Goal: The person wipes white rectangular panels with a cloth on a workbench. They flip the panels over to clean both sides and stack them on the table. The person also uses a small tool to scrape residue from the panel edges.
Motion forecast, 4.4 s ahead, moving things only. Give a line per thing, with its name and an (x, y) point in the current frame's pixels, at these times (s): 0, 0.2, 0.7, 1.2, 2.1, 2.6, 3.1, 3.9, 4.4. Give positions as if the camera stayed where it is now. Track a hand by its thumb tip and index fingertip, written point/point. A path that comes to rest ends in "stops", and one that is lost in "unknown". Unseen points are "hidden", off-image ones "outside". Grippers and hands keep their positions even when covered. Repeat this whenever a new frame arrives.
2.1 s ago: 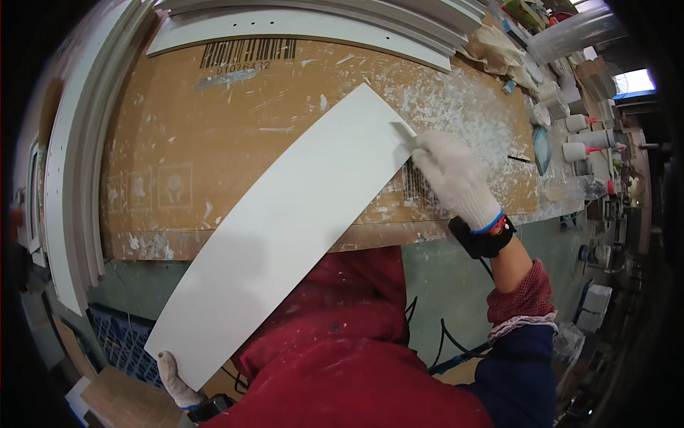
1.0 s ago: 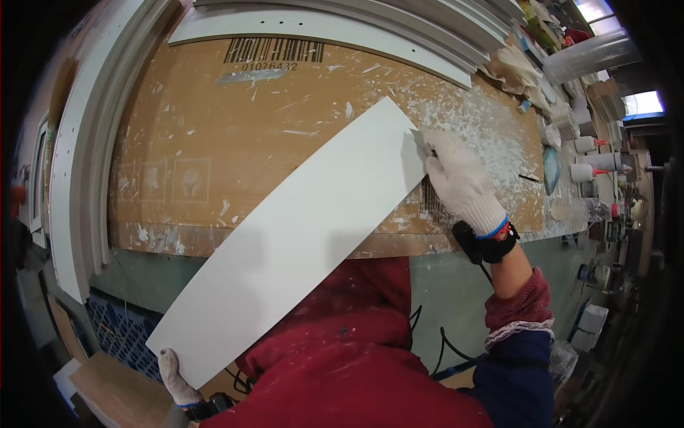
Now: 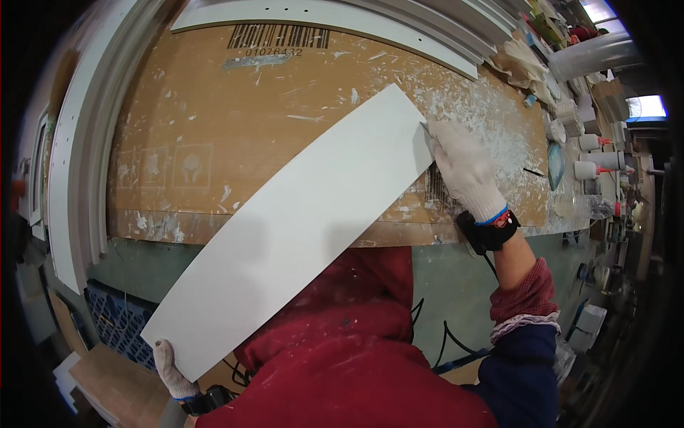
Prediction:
small metal scraper blade: (426, 129) (416, 135) (417, 135) (411, 136) (410, 125) (406, 136) (424, 121) (430, 121) (426, 126)
right hand: (435, 140)/(432, 134) (430, 150)/(425, 139) (425, 148)/(420, 135) (423, 152)/(415, 140) (423, 140)/(420, 129) (409, 156)/(405, 151) (428, 134)/(427, 124) (434, 134)/(436, 126) (434, 136)/(433, 130)

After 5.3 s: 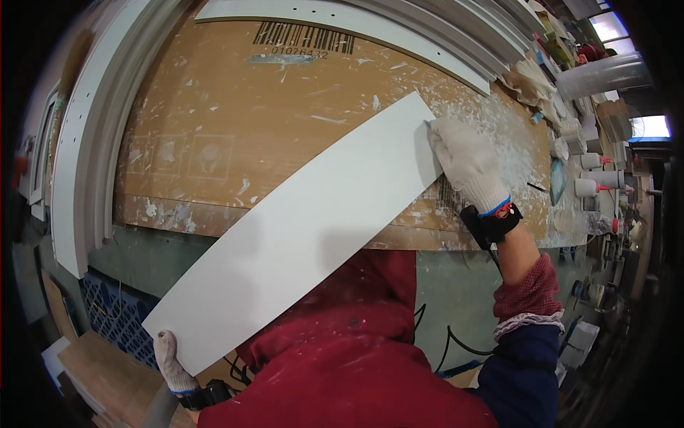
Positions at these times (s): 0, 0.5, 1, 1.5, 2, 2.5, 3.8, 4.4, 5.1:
white drilled panel: (301, 225) (301, 224) (301, 227) (298, 228) (298, 227) (296, 228) (302, 336) (279, 249) (271, 246)
small metal scraper blade: (431, 125) (406, 156) (424, 131) (440, 111) (452, 93) (401, 145) (474, 148) stops
left hand: (163, 331)/(170, 328) (163, 331)/(170, 329) (166, 332)/(173, 333) (170, 329)/(177, 332) (168, 329)/(177, 332) (168, 332)/(176, 334) (143, 406)/(120, 388) (144, 353)/(145, 333) (161, 366)/(160, 354)
right hand: (431, 140)/(431, 137) (423, 169)/(417, 162) (282, 264)/(275, 255) (425, 127)/(425, 115) (450, 100)/(454, 97) (414, 159)/(409, 150) (485, 215)/(460, 198) (400, 218)/(378, 210) (265, 305)/(231, 239)

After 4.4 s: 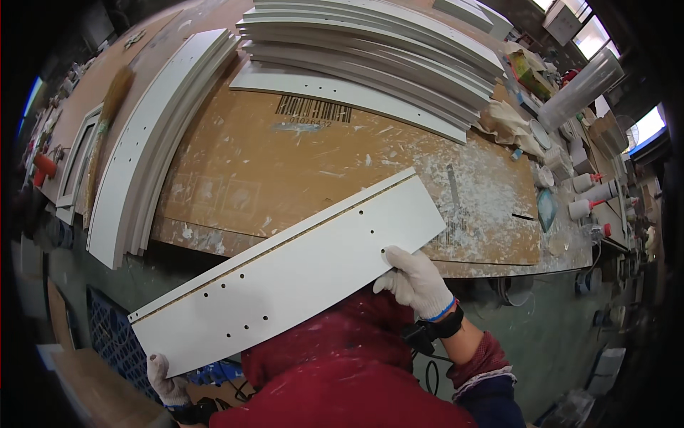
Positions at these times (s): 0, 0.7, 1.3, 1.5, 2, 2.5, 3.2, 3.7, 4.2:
white drilled panel: (291, 276) (284, 286) (278, 285) (273, 289) (246, 273) (243, 254) (106, 156) (129, 138) (131, 167)
left hand: (151, 360)/(156, 344) (165, 377)/(166, 367) (164, 369)/(169, 358) (175, 364)/(176, 355) (180, 362)/(177, 348) (180, 358)/(181, 343) (89, 271)/(92, 253) (84, 247)/(96, 239) (89, 301)/(101, 296)
right hand: (389, 248)/(372, 245) (275, 318)/(253, 260) (328, 302)/(311, 252) (391, 240)/(388, 194) (251, 358)/(210, 291) (430, 171)/(441, 161) (419, 188)/(429, 165) (429, 196)/(433, 175) (385, 153)/(390, 124)

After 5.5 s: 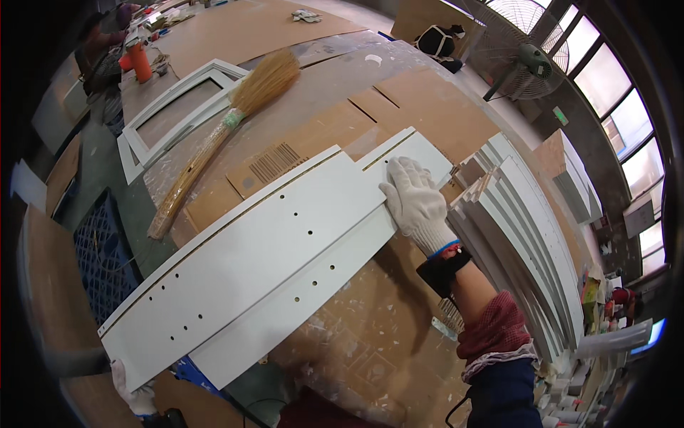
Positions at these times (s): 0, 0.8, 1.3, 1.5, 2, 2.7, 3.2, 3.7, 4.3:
white drilled panel: (233, 267) (211, 214) (264, 226) (269, 229) (280, 250) (267, 229) (290, 248) (292, 226) (294, 227)
left hand: (118, 371)/(118, 355) (153, 382)/(132, 368) (156, 380)/(146, 351) (157, 379)/(152, 351) (143, 379)/(148, 355) (149, 349)/(157, 329) (176, 347)/(191, 325) (171, 306)/(175, 292) (183, 304)/(182, 289)
right hand: (385, 186)/(400, 158) (308, 280)/(302, 217) (442, 144)/(454, 162) (462, 142)/(454, 145) (491, 127)/(484, 120) (287, 417)/(270, 393) (362, 369)/(354, 357) (373, 270)/(363, 267) (359, 234)/(368, 230)

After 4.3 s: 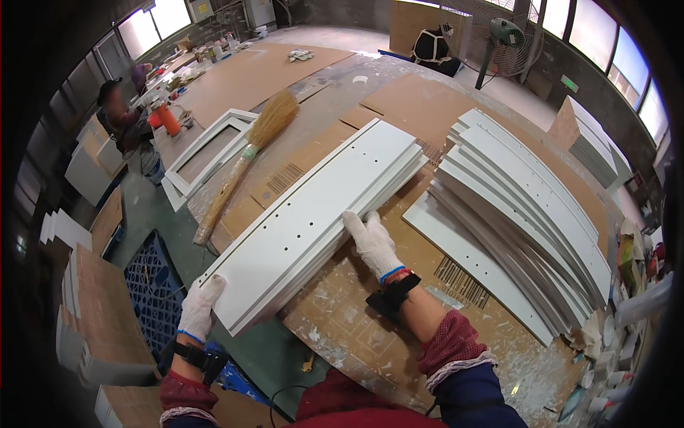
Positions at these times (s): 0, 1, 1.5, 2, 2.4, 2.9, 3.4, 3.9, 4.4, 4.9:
white drilled panel: (301, 219) (317, 208) (324, 205) (322, 214) (317, 220) (314, 218) (310, 214) stops
stack of white panels: (321, 244) (343, 229) (351, 227) (340, 230) (332, 239) (335, 238) (330, 240) (335, 234) stops
left hand: (217, 279)/(220, 274) (329, 166)/(320, 169) (351, 169)/(331, 175) (295, 204)/(287, 205) (228, 272)/(236, 263) (214, 259)/(234, 261) (203, 270)/(210, 256) (253, 301)/(229, 286) (243, 337)/(218, 314) (412, 265)/(415, 237)
right hand: (346, 214)/(366, 218) (391, 196)/(397, 194) (387, 210)/(402, 187) (357, 264)/(363, 254) (301, 312)/(317, 305) (282, 304)/(296, 304) (339, 246)/(345, 220) (277, 233)/(286, 189) (268, 347)/(264, 343) (554, 340)/(545, 333)

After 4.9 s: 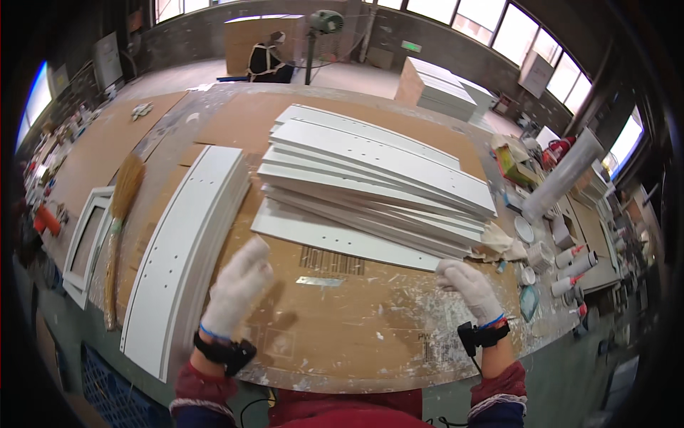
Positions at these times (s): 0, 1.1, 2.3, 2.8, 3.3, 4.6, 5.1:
bunch of white drilled panels: (379, 163) (389, 182) (380, 193) (374, 241) (375, 363) (342, 388) (345, 386)
left hand: (262, 267)/(259, 242) (278, 133)/(263, 146) (266, 135)/(260, 142) (207, 204)/(200, 200) (204, 362)/(210, 354) (192, 369)/(199, 364) (195, 371)/(202, 365)
right hand: (453, 268)/(443, 266) (488, 194)/(477, 203) (500, 219)/(493, 224) (510, 253)/(499, 245) (512, 338)/(498, 324) (459, 304)/(455, 299) (482, 317)/(482, 312)

